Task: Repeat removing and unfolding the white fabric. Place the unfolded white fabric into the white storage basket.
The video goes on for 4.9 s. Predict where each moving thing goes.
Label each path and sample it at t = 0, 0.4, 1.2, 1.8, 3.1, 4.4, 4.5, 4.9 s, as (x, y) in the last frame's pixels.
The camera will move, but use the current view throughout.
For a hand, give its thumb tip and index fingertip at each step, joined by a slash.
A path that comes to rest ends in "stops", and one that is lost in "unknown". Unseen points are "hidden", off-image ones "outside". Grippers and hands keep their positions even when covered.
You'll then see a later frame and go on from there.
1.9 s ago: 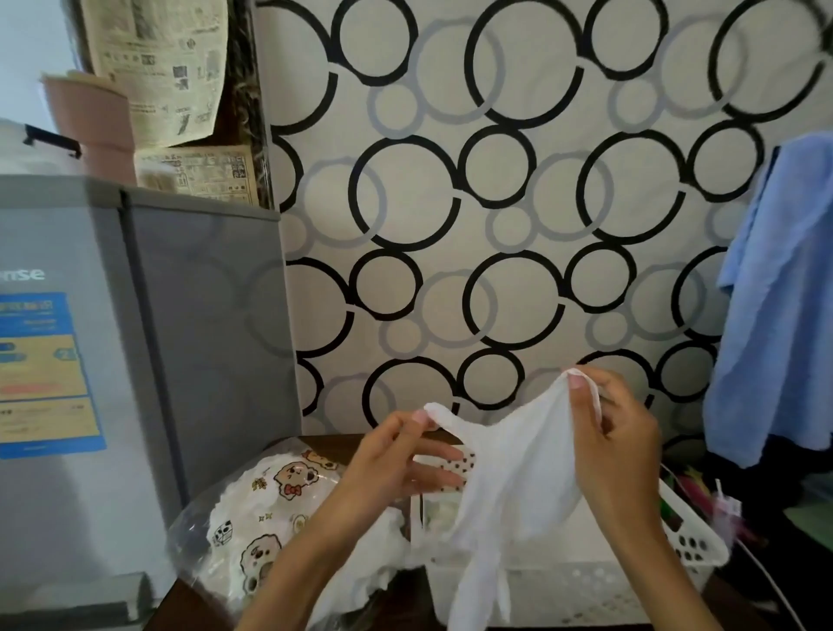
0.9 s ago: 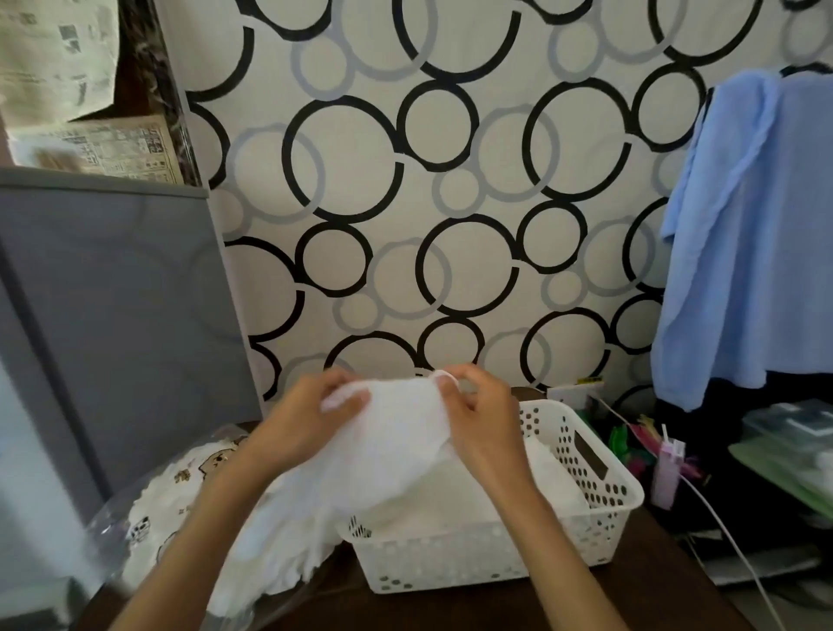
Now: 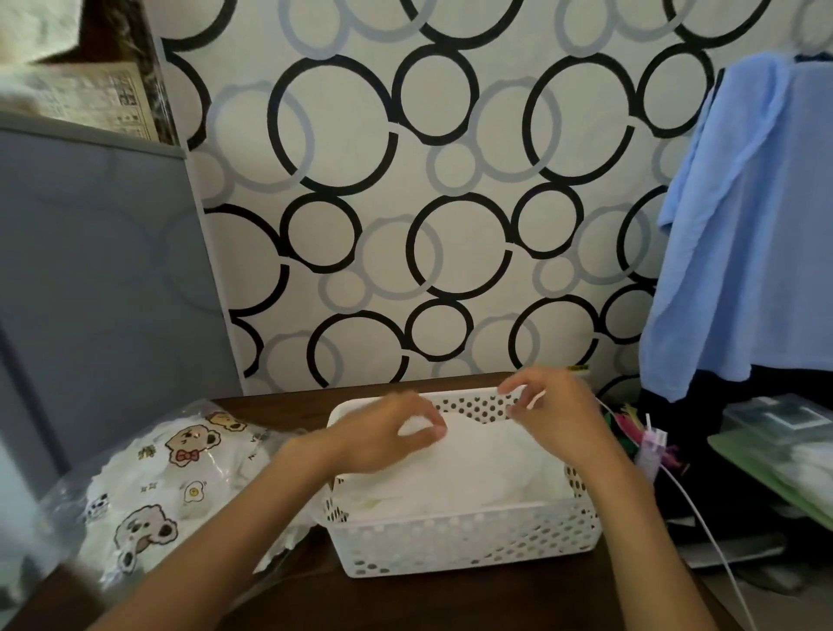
white fabric glove: (456, 468) (455, 467) (481, 461) stops
white fabric glove: hidden hidden (228, 512) (233, 507) (237, 401) (381, 446) (366, 447) (251, 415)
clear plastic bag with bear prints: (169, 507) (169, 507) (147, 525) (137, 527) stops
left hand: (445, 426)/(452, 414) (434, 509)/(436, 436) (198, 478)/(203, 491) (240, 539)/(254, 479) (202, 387)/(186, 404) (329, 383)/(358, 395) (322, 369)/(352, 378) (165, 298)/(192, 322)
right hand: (505, 404)/(498, 381) (488, 500)/(485, 426) (261, 510)/(242, 465) (235, 498)/(246, 498) (304, 375)/(296, 361) (464, 304)/(459, 346) (435, 321)/(438, 353) (339, 326)/(334, 353)

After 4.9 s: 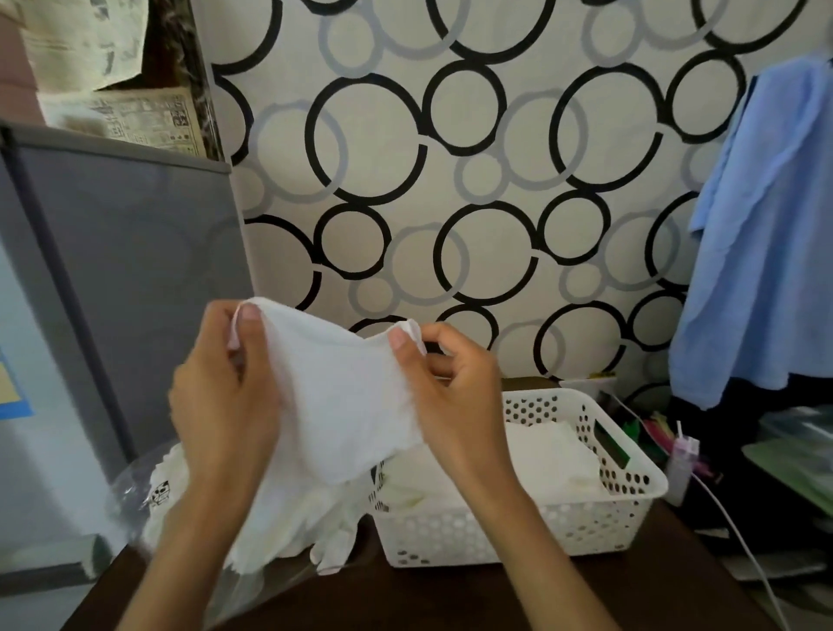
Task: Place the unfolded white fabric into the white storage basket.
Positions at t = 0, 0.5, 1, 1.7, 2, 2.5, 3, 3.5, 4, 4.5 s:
white fabric glove: (332, 403) (475, 446) (462, 475) stops
white fabric glove: hidden hidden hidden hidden (291, 513) (255, 520) (266, 509) (279, 485) (266, 464) (308, 414)
clear plastic bag with bear prints: (176, 501) (176, 501) (176, 501) (176, 501) (176, 501) (202, 527) (212, 506) stops
left hand: (245, 302)/(265, 323) (446, 385)/(437, 393) (476, 432)/(467, 395) (356, 467)/(332, 425) (261, 477)/(271, 470) (239, 484)/(254, 482) (295, 486)/(291, 465) (282, 469)/(277, 456) (266, 389)/(276, 402) (257, 382)/(256, 406)
right hand: (395, 328)/(389, 353) (530, 393)/(541, 395) (532, 406)/(528, 377) (467, 450)/(461, 407) (320, 470)/(310, 457) (288, 488)/(284, 485) (264, 475)/(283, 469) (292, 426)/(292, 428) (267, 455)/(293, 415) (348, 372)/(340, 370)

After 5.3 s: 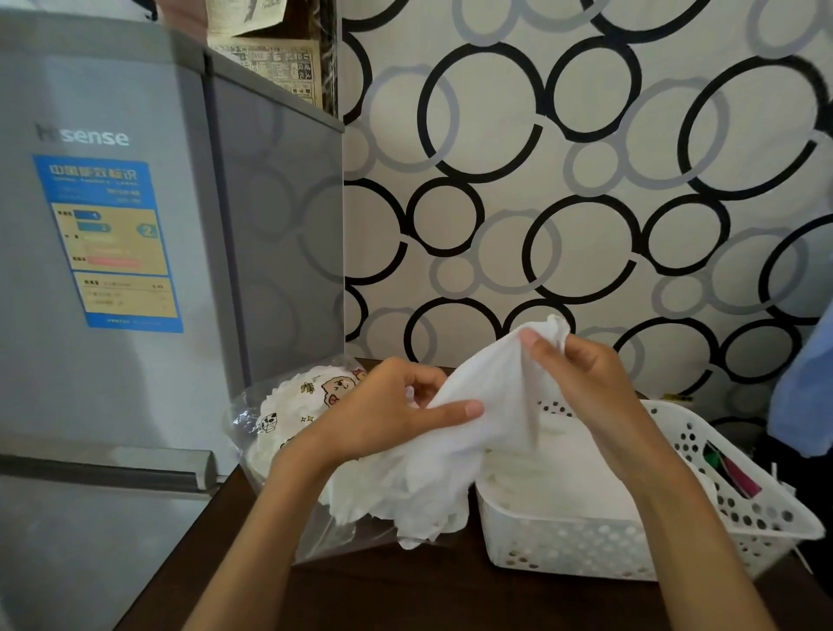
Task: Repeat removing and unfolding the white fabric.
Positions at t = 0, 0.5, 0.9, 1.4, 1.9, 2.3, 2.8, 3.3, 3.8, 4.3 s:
white fabric glove: (469, 416) (517, 403) (589, 406) (572, 412) (607, 463) (649, 476) (621, 472) (605, 476) stops
white fabric glove: hidden hidden hidden hidden hidden hidden hidden (414, 487) (390, 477) (388, 451)
left hand: (481, 406)/(466, 414) (487, 376)/(466, 381) (482, 356)/(505, 378) (466, 339)/(465, 366) (551, 396)/(535, 382) (600, 480)/(576, 416) (591, 463)/(568, 407) (393, 433)/(400, 434) (393, 457)/(410, 425) (364, 412)/(345, 436)
right hand: (523, 330)/(515, 358) (608, 319)/(590, 336) (650, 318)/(630, 324) (611, 351)/(591, 369) (664, 417)/(662, 416) (688, 415)/(689, 383) (618, 494)/(611, 432) (429, 464)/(436, 447) (409, 440)/(406, 449) (408, 430)/(408, 429)

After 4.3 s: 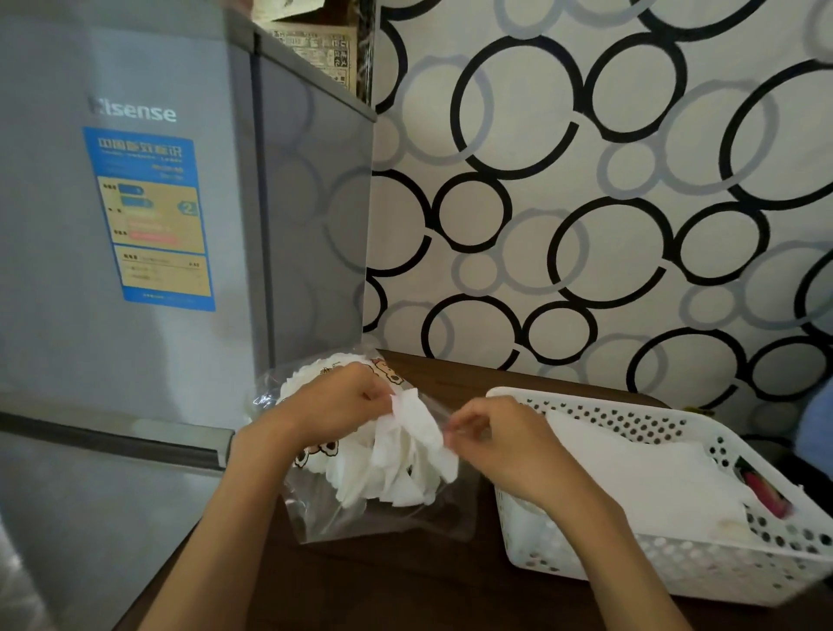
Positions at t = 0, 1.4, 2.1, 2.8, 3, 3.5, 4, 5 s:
white fabric glove: (414, 442) (427, 445) (386, 373) (433, 370) (460, 366) (546, 442) (526, 464) (605, 394)
clear plastic bag with bear prints: (351, 455) (351, 455) (359, 457) (358, 434) stops
left hand: (388, 402)/(369, 425) (453, 412)/(461, 381) (366, 304)/(380, 311) (418, 295)/(447, 310) (400, 311)/(428, 314) (524, 423)/(508, 303) (508, 417)/(505, 413) (520, 309)/(540, 341)
right hand: (434, 423)/(433, 423) (468, 361)/(448, 366) (427, 515)/(390, 479) (444, 396)/(424, 372) (502, 367)/(487, 353) (516, 391)/(508, 355) (545, 452)/(530, 429) (658, 304)/(637, 313)

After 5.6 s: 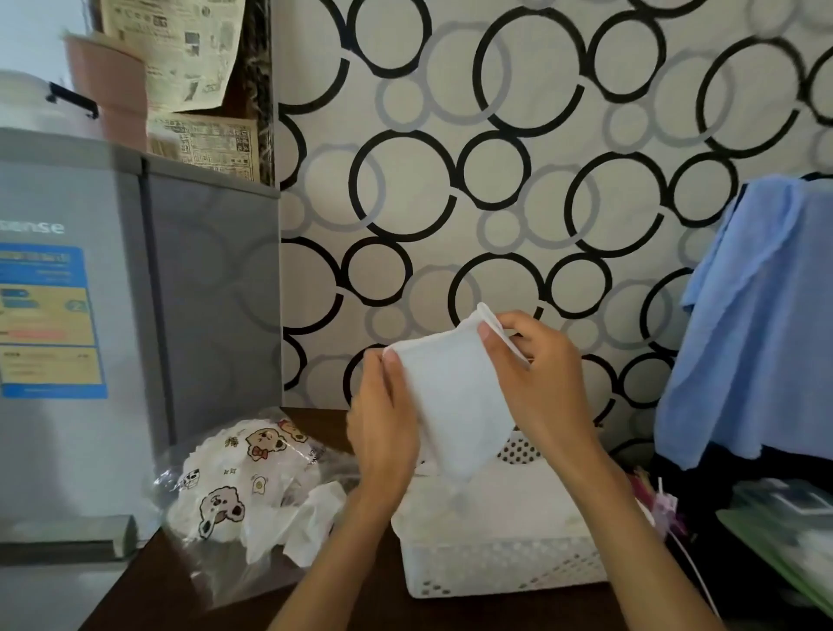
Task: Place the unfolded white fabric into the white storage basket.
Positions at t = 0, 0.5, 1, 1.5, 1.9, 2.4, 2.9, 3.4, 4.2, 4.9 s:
white fabric glove: (456, 397) (445, 473) (492, 499) (492, 497) (472, 491) (468, 490) (495, 494) stops
white fabric glove: hidden hidden hidden hidden hidden hidden (319, 518) (312, 510) (347, 437) (369, 468)
clear plastic bag with bear prints: (254, 494) (254, 494) (254, 494) (254, 494) (254, 494) (254, 494) (254, 494) (243, 516) (252, 504) (252, 504)
left hand: (389, 348)/(403, 368) (436, 402)/(428, 410) (498, 442)/(475, 403) (480, 526)/(477, 445) (483, 469)/(467, 429) (432, 450)/(438, 439) (293, 488)/(296, 470) (273, 487)/(296, 479) (341, 399)/(348, 410) (382, 429)/(390, 419)
right hand: (482, 322)/(473, 331) (502, 435)/(498, 447) (554, 449)/(559, 445) (515, 507)/(509, 460) (499, 520)/(496, 456) (515, 519)/(501, 468) (364, 463)/(354, 454) (320, 460)/(316, 459) (397, 369)/(381, 401) (378, 441)/(358, 436)

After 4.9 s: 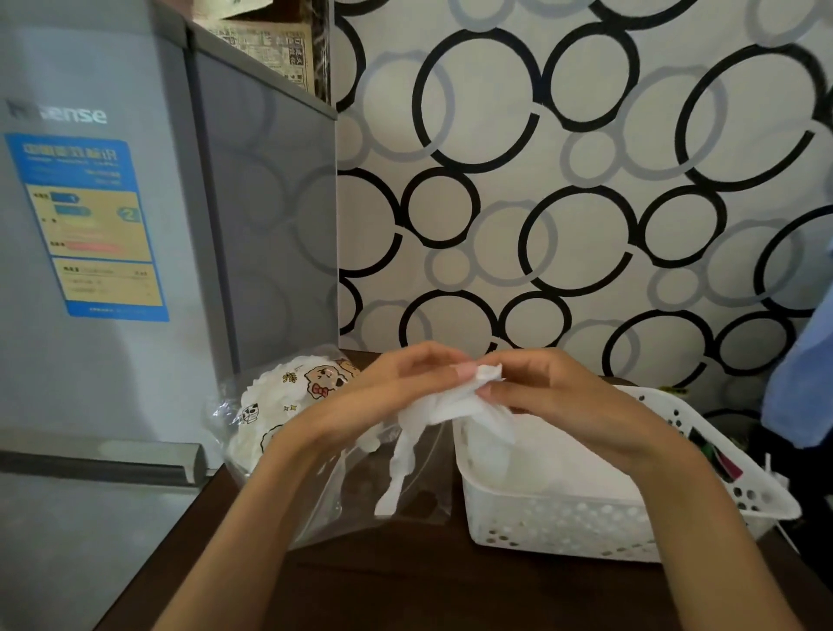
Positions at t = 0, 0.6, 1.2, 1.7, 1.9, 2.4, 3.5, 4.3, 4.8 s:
white fabric glove: (456, 416) (496, 380) (552, 407) (490, 363) (462, 365) (559, 441) (584, 458) (556, 458) (556, 458)
clear plastic bag with bear prints: (319, 442) (319, 442) (319, 442) (319, 442) (319, 442) (319, 442) (319, 442) (326, 453) (267, 456)
left hand: (479, 370)/(481, 361) (447, 351)/(463, 361) (483, 364)/(491, 382) (407, 288)/(425, 307) (396, 254)/(411, 263) (531, 381)/(517, 379) (542, 499)/(548, 423) (354, 414)/(357, 414) (316, 356)/(314, 363)
right hand: (473, 385)/(447, 378) (537, 332)/(514, 331) (583, 307)/(588, 326) (552, 317)/(541, 325) (545, 321)/(528, 318) (635, 400)/(634, 394) (611, 492)/(614, 424) (511, 423)/(496, 404) (452, 401)/(455, 375)

